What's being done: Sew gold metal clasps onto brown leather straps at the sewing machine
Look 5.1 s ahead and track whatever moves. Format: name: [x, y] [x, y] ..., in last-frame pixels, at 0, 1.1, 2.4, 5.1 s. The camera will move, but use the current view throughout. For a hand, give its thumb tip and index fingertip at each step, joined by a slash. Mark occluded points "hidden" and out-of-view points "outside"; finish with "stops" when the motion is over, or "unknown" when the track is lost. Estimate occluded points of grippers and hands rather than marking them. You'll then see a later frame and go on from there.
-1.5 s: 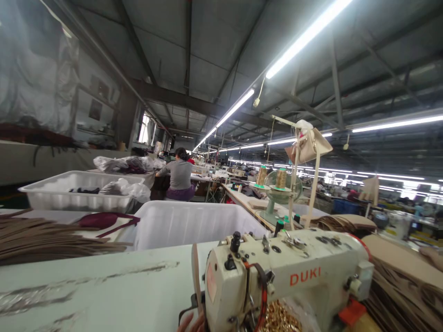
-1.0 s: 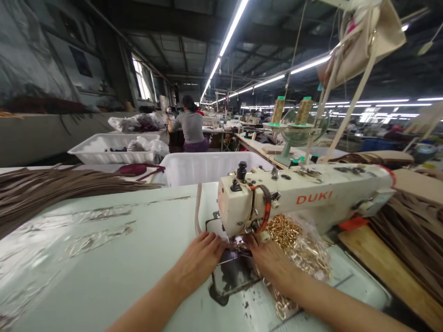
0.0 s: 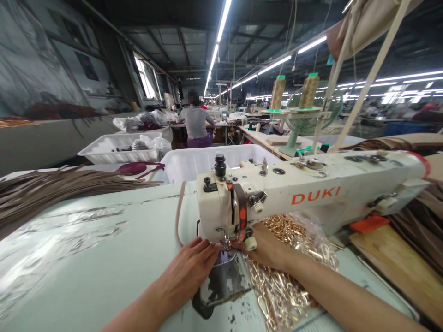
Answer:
brown leather strap: [177, 226] [183, 227] [140, 266] [171, 201]
left hand: [212, 259]/[223, 249] [210, 258]/[221, 251] [218, 255]/[219, 261] unknown
right hand: [239, 244]/[244, 252] [235, 251]/[238, 246] [234, 258]/[227, 249] [240, 260]/[245, 254]

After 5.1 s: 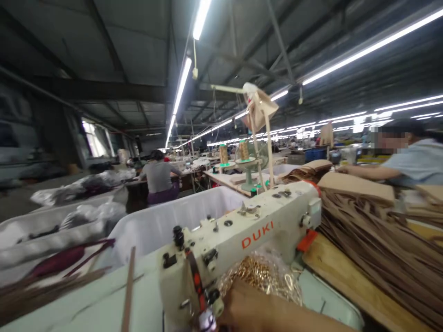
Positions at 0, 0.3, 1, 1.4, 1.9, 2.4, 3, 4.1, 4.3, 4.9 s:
brown leather strap: [129, 290] outside outside outside outside outside outside outside stops
right hand: outside/[225, 325] outside/[227, 329] outside outside outside [223, 326]/[230, 325] [237, 285]/[229, 279] outside outside outside

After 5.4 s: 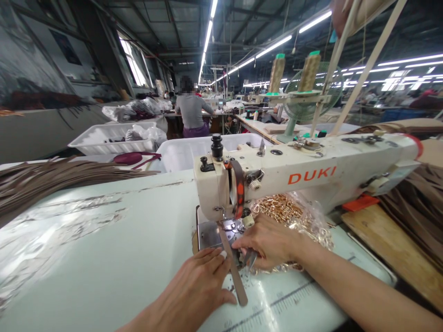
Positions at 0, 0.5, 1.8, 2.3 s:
brown leather strap: [231, 261] [226, 246] [188, 190] [181, 203]
left hand: [244, 305]/[234, 267] [230, 255]/[229, 252] [219, 239]/[221, 232] [212, 245]/[219, 227]
right hand: [250, 258]/[248, 256] [248, 255]/[245, 251] [245, 250]/[243, 249] [243, 249]/[240, 247]

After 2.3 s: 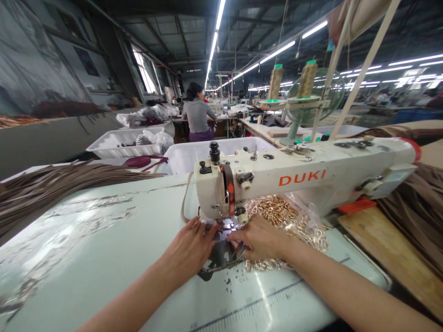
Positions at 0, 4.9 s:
brown leather strap: [184, 203] [232, 271]

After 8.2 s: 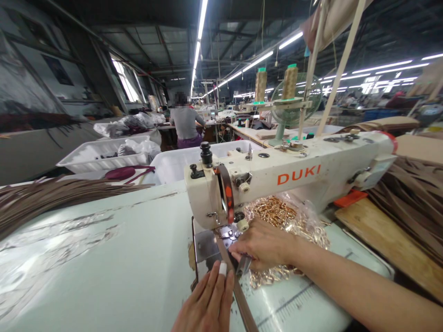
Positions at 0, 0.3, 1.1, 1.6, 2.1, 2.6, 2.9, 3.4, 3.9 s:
brown leather strap: [239, 293] [240, 296] [225, 257] [222, 246] [227, 259] [225, 253] [224, 252] [225, 250] [218, 243]
gold metal clasp: hidden hidden [241, 307] [236, 294] [236, 292] [235, 290] [236, 291] [236, 292] [224, 262]
metal thread snips: [243, 265] [244, 266] [243, 269] [239, 242] hidden hidden hidden [242, 244] hidden
left hand: [216, 302]/[233, 277] [229, 321]/[233, 276] [222, 288]/[236, 275] [220, 271]/[233, 264] [219, 263]/[224, 266] [217, 264]/[224, 266] [218, 264]/[225, 267] [225, 279]/[231, 276] [213, 254]/[227, 255]
right hand: [244, 259]/[243, 259] [246, 260]/[242, 261] [246, 264]/[242, 264] [231, 252]/[241, 240] [236, 255]/[235, 243] [233, 257]/[235, 250] [230, 262]/[237, 253] [239, 253]/[242, 249] [244, 253]/[229, 256]

